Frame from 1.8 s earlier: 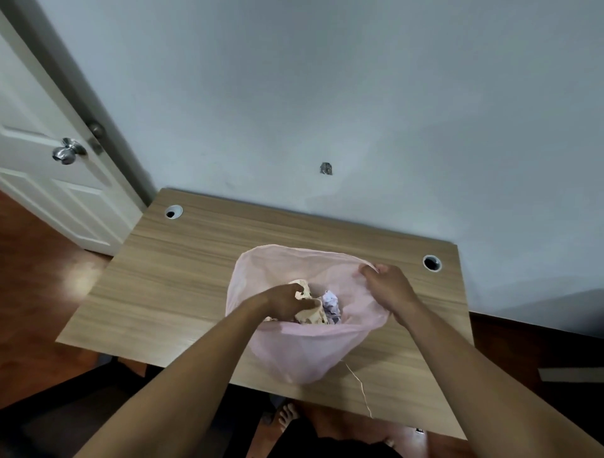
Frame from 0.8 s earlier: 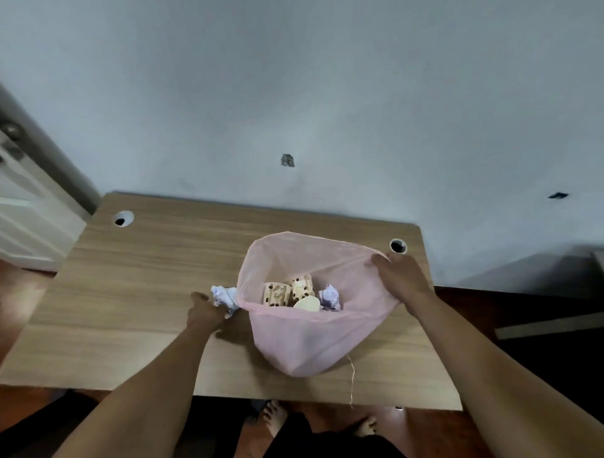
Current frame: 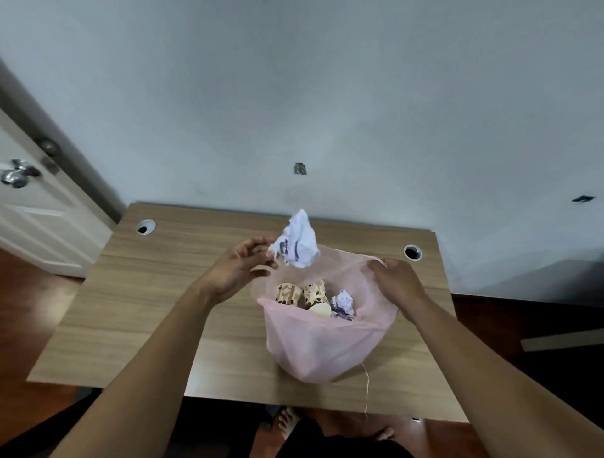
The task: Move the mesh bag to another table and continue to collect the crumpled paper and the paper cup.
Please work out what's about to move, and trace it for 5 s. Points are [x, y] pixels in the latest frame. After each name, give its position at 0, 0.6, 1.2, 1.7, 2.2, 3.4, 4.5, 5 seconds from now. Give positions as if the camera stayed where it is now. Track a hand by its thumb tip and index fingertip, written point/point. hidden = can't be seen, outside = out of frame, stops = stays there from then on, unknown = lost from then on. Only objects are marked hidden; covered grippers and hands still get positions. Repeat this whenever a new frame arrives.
pink mesh bag: [321, 319] [308, 314] [254, 296] [246, 306] stops
crumpled white paper: [296, 241] [232, 296] [232, 296] [232, 296] hidden hidden hidden hidden
black office chair: [198, 430] [198, 430] [198, 430] [198, 430] outside outside outside outside
left hand: [273, 257]/[275, 244] [251, 311]/[241, 285] [190, 325]/[180, 301] [151, 414]/[163, 401] outside outside outside [117, 404]/[135, 412]
right hand: [372, 263]/[375, 278] [349, 244]/[354, 261] [308, 255]/[305, 269] [310, 298]/[310, 311] [270, 435]/[271, 444] outside outside [207, 310]/[203, 308]

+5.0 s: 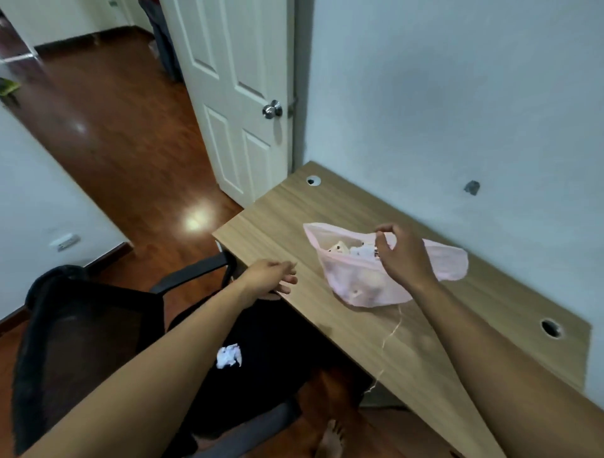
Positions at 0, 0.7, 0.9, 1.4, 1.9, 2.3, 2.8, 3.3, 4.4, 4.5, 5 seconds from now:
pink mesh bag: [368, 269] [362, 269] [341, 268] [261, 320] [277, 332] [271, 334] [262, 335] [261, 335] [264, 334] [265, 334] [271, 335]
patterned paper cup: [202, 357] [202, 357] [202, 357] [202, 357] [202, 357] [202, 357] [204, 356] [198, 338] [249, 327] stops
left hand: [296, 261]/[296, 275] [335, 266]/[338, 266] [299, 245]/[309, 256] [211, 282]/[226, 305] [231, 330]/[224, 350] [232, 344]/[232, 374] [197, 353]/[197, 349] [210, 331]/[194, 326] [201, 338]/[204, 327] [220, 357]/[219, 340] [227, 349]/[227, 344]
right hand: [379, 236]/[375, 235] [404, 239]/[400, 242] [390, 235]/[391, 249] [303, 285]/[317, 294] [322, 289]/[324, 300] [297, 280]/[300, 270] [288, 272]/[291, 257] stops

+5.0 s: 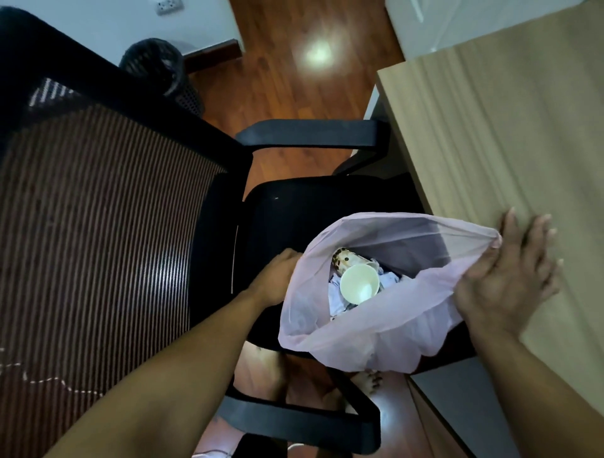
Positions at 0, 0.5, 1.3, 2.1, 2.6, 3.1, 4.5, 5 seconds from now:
pink mesh bag: [377, 293] [370, 292] [369, 290] [357, 258] outside outside outside outside
black office chair: [212, 260] [212, 260] [212, 260] [212, 260] [212, 260] [212, 260] [211, 275] [231, 278]
crumpled white paper: hidden [340, 216] [399, 263] [399, 263] [399, 263] [399, 263] hidden hidden
left hand: [310, 280]/[312, 272] [337, 226]/[339, 197] [349, 237]/[317, 213] [241, 142]/[215, 216] unknown
right hand: [502, 244]/[523, 214] [506, 243]/[527, 215] [509, 243]/[530, 215] outside/[592, 299] unknown

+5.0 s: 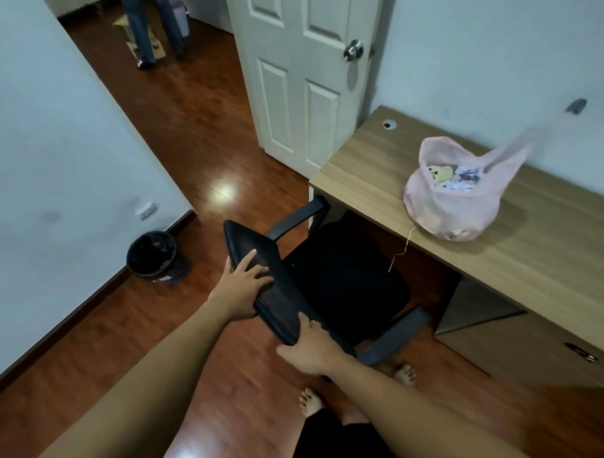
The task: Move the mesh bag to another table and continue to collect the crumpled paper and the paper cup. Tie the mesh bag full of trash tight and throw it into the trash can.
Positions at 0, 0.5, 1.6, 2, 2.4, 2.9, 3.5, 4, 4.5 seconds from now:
pink mesh bag: [456, 194] [456, 194] [456, 194] [456, 194] [450, 189] [467, 175] [468, 167] [466, 171] [467, 175]
black office chair: [311, 288] [349, 270] [395, 249] [404, 252] stops
left hand: [264, 308]/[272, 278] [325, 288]/[331, 264] [409, 249]/[406, 236] [429, 165]/[421, 166] [445, 141]/[426, 135] [426, 108]/[424, 111] [421, 98]/[430, 95] [424, 113]/[440, 112] [436, 99]/[433, 113]
right hand: [275, 345]/[302, 311] [356, 315]/[370, 293] [453, 272]/[447, 260] [507, 176]/[500, 192] [489, 169]/[488, 178] [578, 163]/[571, 171] [595, 160]/[584, 149] [574, 156]/[565, 149] [590, 154]/[578, 159]

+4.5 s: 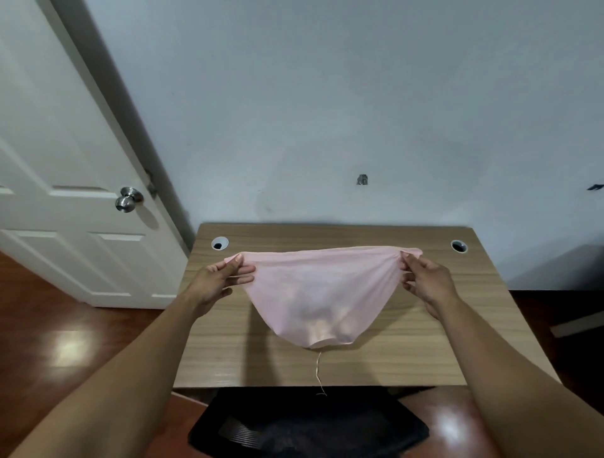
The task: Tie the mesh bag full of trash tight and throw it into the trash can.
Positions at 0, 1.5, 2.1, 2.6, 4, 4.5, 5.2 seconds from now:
pink mesh bag: [319, 296] [313, 319] [319, 320] [325, 308] [321, 319] [322, 330] [318, 331]
left hand: [243, 256]/[250, 265] [343, 279]/[341, 266] [334, 279]/[313, 292] [262, 227]/[283, 226] [283, 231]/[299, 243] [326, 262]/[334, 263] [315, 251]/[312, 262]
right hand: [403, 255]/[398, 263] [347, 226]/[344, 243] [322, 255]/[318, 255] [328, 246]/[330, 264] [337, 244]/[325, 257] [326, 274]/[313, 280] [329, 259]/[321, 282]

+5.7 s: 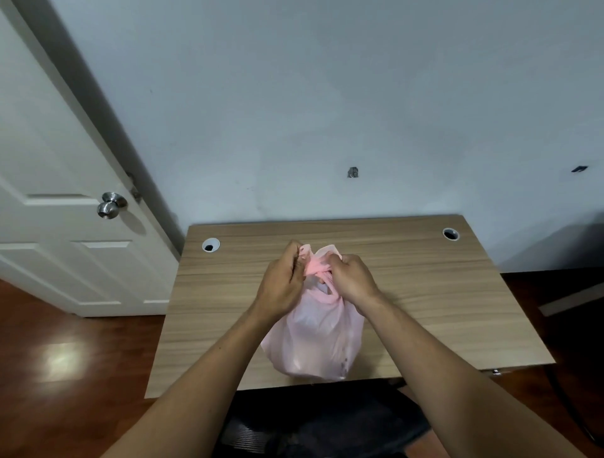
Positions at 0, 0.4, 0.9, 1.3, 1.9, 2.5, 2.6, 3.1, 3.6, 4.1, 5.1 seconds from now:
pink mesh bag: [313, 329] [309, 324] [301, 334] [308, 334] [303, 307] [315, 307] [317, 304] [324, 321] [322, 316] [311, 326] [319, 331]
left hand: [306, 252]/[302, 264] [307, 258]/[311, 263] [300, 253]/[298, 270] [295, 264]/[293, 282] [260, 293]/[258, 306] [280, 250]/[289, 265] [284, 249]/[292, 265] [301, 266]/[312, 265] [307, 279]/[310, 262] [296, 279]/[293, 282] [313, 279]/[309, 282]
right hand: [331, 254]/[326, 279] [310, 283]/[316, 279] [314, 290]/[299, 285] [309, 274]/[316, 297] [342, 295]/[337, 299] [330, 242]/[322, 269] [335, 238]/[329, 263] [333, 261]/[329, 271] [319, 284]/[314, 270] [307, 291]/[308, 278] [318, 273]/[320, 300]

